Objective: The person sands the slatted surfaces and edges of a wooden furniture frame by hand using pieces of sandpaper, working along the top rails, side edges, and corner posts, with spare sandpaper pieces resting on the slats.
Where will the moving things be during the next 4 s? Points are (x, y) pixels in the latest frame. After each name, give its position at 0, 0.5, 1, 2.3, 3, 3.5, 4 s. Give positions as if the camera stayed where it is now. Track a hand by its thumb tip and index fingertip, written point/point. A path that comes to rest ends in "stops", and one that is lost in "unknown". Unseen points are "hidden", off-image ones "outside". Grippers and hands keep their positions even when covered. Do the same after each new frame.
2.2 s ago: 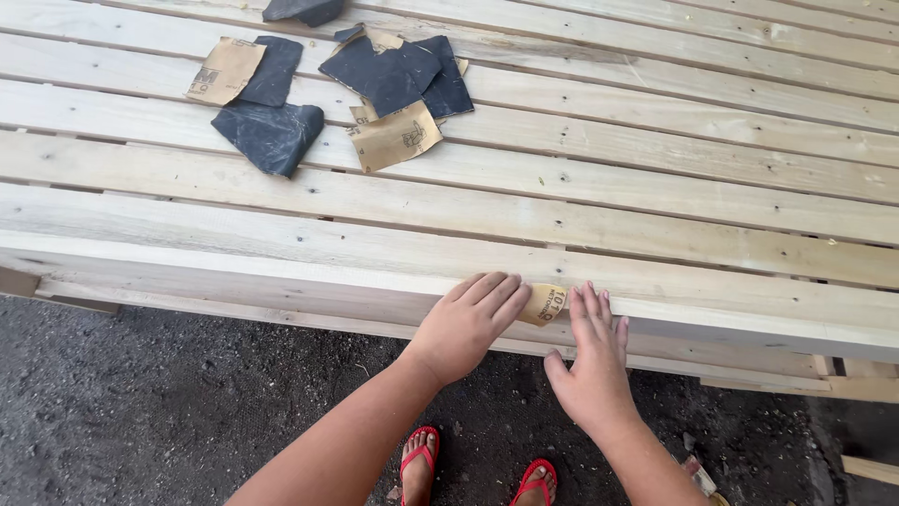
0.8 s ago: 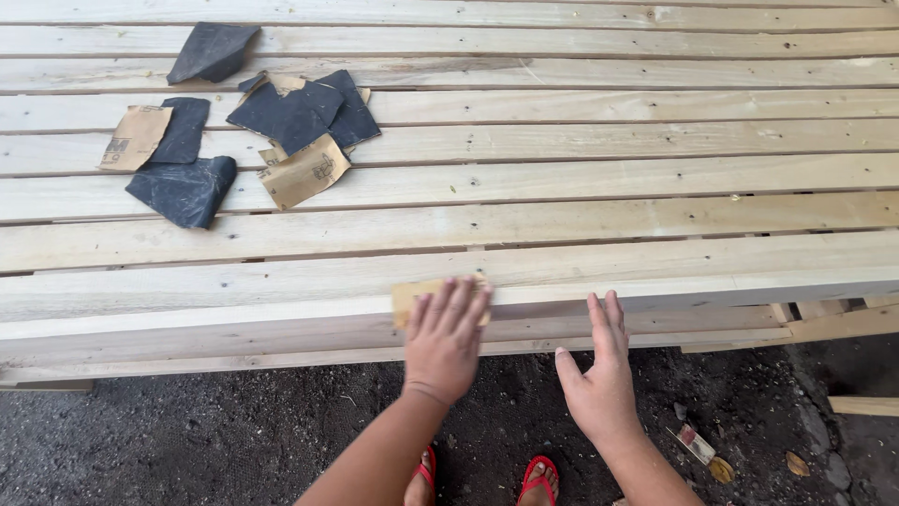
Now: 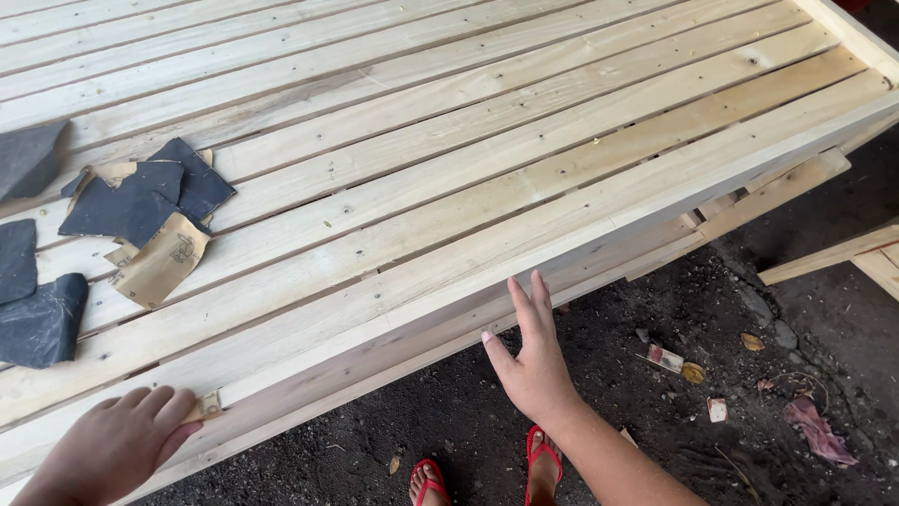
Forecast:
folded tan-backed sandpaper piece: (202, 406) (337, 348) (535, 265) (723, 175) (402, 302) (531, 253) (749, 168)
left hand: (209, 422)/(199, 398) (347, 361)/(319, 348) (544, 276)/(514, 271) (728, 183)/(695, 181) (410, 312)/(381, 305) (535, 267)/(507, 260) (752, 181)/(723, 176)
right hand: (486, 336)/(514, 279) (496, 329)/(531, 280) (617, 250)/(648, 234) (746, 282)/(785, 264) (525, 298)/(560, 267) (607, 251)/(631, 232) (779, 200)/(794, 184)

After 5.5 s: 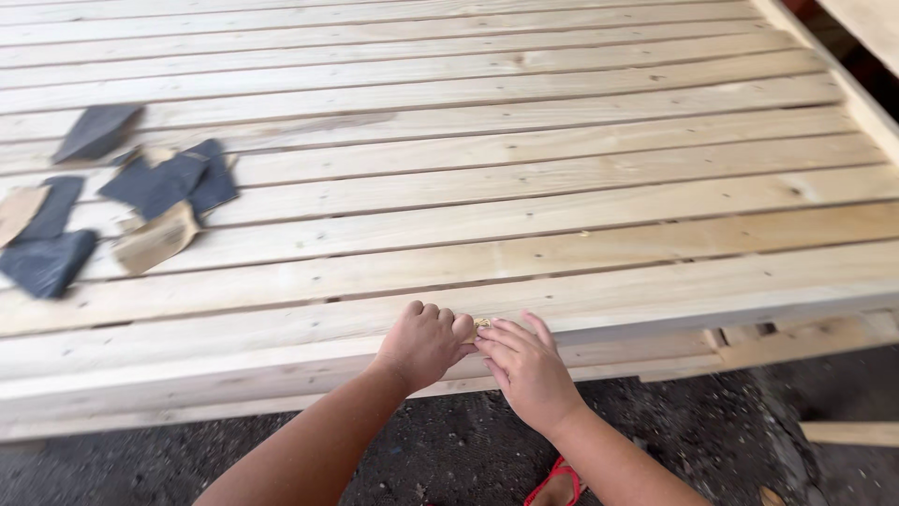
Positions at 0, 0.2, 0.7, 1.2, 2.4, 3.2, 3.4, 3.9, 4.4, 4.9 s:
folded tan-backed sandpaper piece: (480, 325) (370, 342) (284, 347) (271, 345) outside outside outside outside (33, 378) (129, 372)
left hand: (471, 347)/(453, 331) (369, 354)/(353, 338) (348, 370)/(313, 325) (333, 357)/(305, 322) outside outside outside outside (96, 396)/(76, 349) (137, 401)/(126, 352)
right hand: (487, 362)/(476, 341) (381, 365)/(372, 349) (341, 344)/(335, 329) (327, 342)/(333, 334) outside outside outside outside (69, 381)/(66, 368) (126, 381)/(123, 366)

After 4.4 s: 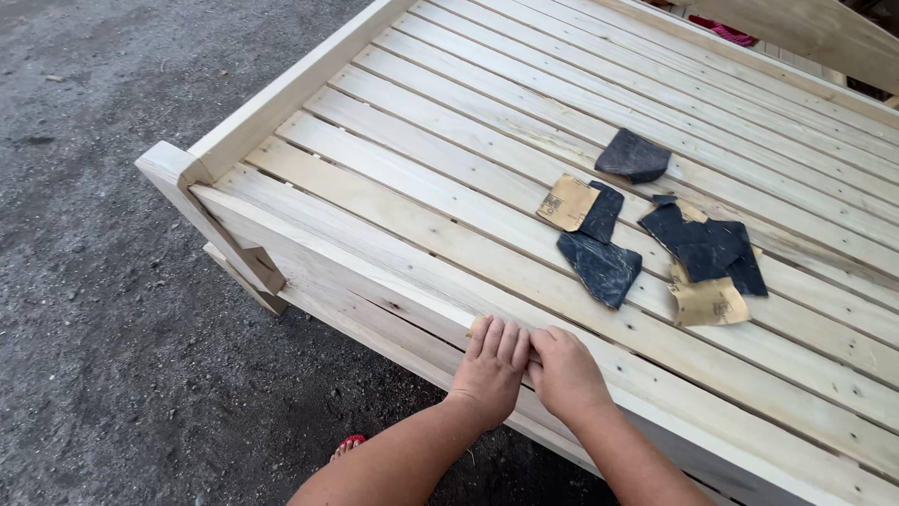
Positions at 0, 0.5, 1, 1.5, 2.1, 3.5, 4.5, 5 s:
folded tan-backed sandpaper piece: (482, 330) (580, 385) (490, 341) (401, 297) (688, 445) (656, 425) (647, 414) (370, 266)
left hand: (511, 374)/(518, 326) (560, 408)/(578, 363) (365, 323)/(394, 283) (392, 346)/(418, 292) (684, 498)/(726, 451) (642, 479)/(684, 441) (609, 460)/(661, 424) (337, 317)/(377, 269)
right hand: (528, 361)/(533, 349) (587, 397)/(589, 382) (395, 303)/(399, 301) (426, 315)/(427, 315) (727, 483)/(729, 462) (694, 485)/(699, 444) (649, 473)/(675, 425) (377, 324)/(392, 273)

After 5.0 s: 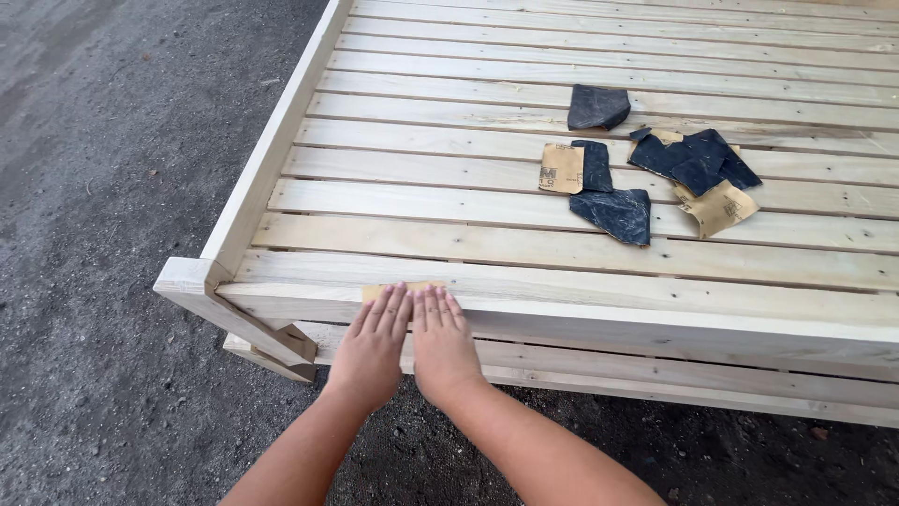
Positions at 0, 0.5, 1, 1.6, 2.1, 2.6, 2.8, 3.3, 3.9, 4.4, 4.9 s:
folded tan-backed sandpaper piece: (402, 292) (418, 298) (700, 318) outside outside outside outside outside hidden hidden outside
left hand: (391, 352)/(410, 292) (434, 359)/(431, 297) (704, 396)/(720, 323) outside outside outside outside outside outside (873, 359)/(865, 334) outside
right hand: (429, 343)/(423, 291) (438, 346)/(437, 300) (705, 376)/(715, 326) outside outside outside outside outside outside outside outside

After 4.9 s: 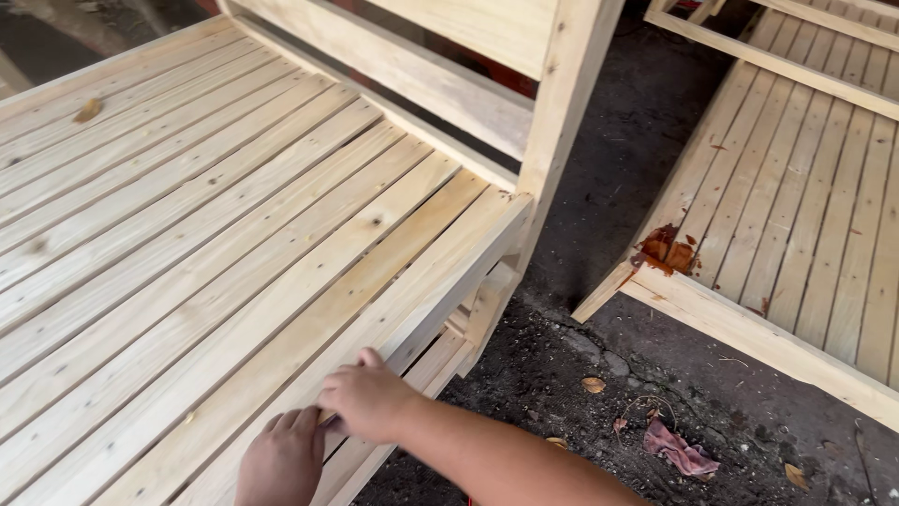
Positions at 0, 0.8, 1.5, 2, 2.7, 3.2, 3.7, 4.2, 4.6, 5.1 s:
folded tan-backed sandpaper piece: (329, 419) (573, 267) (495, 261) (501, 258) (481, 273) (479, 276) (481, 272) (472, 276) (474, 275) (469, 280)
left hand: (320, 425)/(317, 413) (449, 226)/(430, 209) (455, 255)/(429, 217) stops
right hand: (332, 429)/(333, 413) (551, 282)/(554, 289) (492, 254)/(506, 249) (495, 253)/(506, 247) (483, 259)/(492, 259) (481, 263)/(492, 260) (486, 260)/(495, 258) (470, 261)/(493, 255) (439, 265)/(479, 253) (451, 276)/(483, 270)

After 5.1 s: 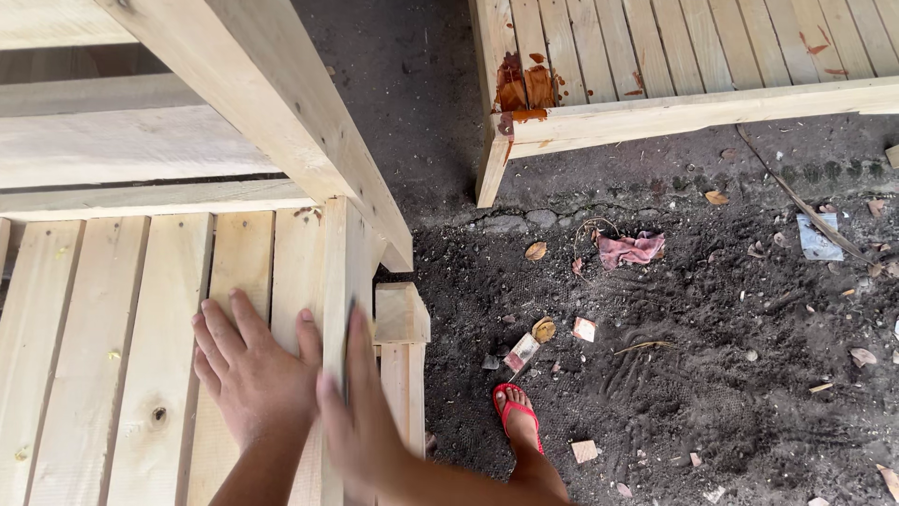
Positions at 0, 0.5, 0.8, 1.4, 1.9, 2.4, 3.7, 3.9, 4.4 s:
folded tan-backed sandpaper piece: (354, 335) (360, 311) (366, 289) (355, 292) (352, 252) (348, 243) (361, 396) (357, 280) hidden
right hand: (329, 358)/(360, 300) (354, 309)/(366, 281) (358, 284)/(372, 264) (342, 276)/(364, 253) (293, 269)/(366, 232) (277, 277)/(362, 227) (313, 444)/(359, 351) (327, 318)/(365, 266) (329, 369)/(366, 309)

